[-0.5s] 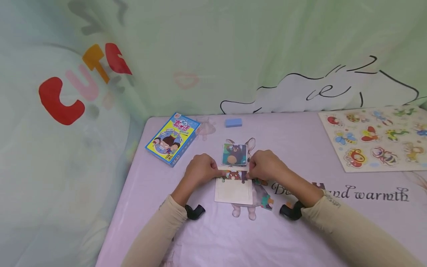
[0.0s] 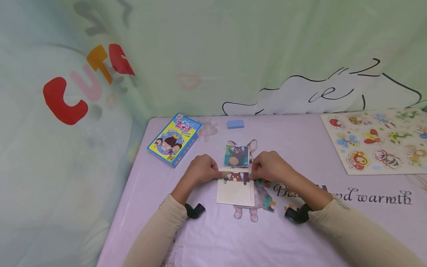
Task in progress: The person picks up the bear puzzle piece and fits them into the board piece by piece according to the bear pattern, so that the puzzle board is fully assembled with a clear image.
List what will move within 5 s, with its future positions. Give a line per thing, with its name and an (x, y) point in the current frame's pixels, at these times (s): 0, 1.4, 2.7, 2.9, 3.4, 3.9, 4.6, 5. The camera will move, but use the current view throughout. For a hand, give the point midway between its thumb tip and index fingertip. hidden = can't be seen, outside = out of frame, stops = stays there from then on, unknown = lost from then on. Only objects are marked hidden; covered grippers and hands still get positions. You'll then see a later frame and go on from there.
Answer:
green and teal puzzle piece: (265, 183) (263, 175) (231, 183) (229, 183) stops
right hand: (262, 176) (277, 174) (245, 181) (244, 181) stops

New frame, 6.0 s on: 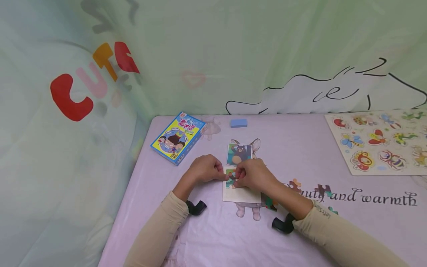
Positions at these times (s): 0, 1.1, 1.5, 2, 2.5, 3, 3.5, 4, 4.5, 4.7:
brown bear-face puzzle piece: (295, 185) (295, 185) (295, 185) (295, 185) (295, 187) (295, 186) (295, 187) (295, 188) (283, 188) (277, 187)
right hand: (245, 182) (248, 181) (261, 176) (285, 175) (299, 181) (301, 186) (302, 187) (301, 187) (292, 181) (286, 179)

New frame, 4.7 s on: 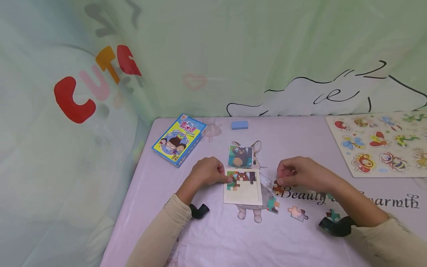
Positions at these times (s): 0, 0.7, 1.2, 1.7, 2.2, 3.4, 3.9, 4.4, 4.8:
brown bear-face puzzle piece: (278, 188) (260, 183) (251, 184) (245, 185) (242, 185) stops
left hand: (236, 180) (236, 180) (236, 180) (236, 180) (236, 180) (236, 179) (244, 179) stops
right hand: (287, 181) (269, 177) (261, 179) (256, 179) (254, 180) (253, 179) (255, 183) stops

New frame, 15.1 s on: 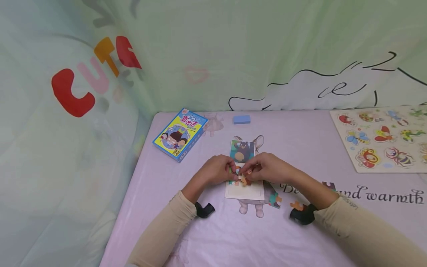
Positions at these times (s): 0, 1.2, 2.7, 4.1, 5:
dark brown and teal puzzle piece: (329, 186) (329, 186) hidden (261, 177) (255, 181)
right hand: (255, 176) (258, 175) (310, 187) (271, 175) (264, 175)

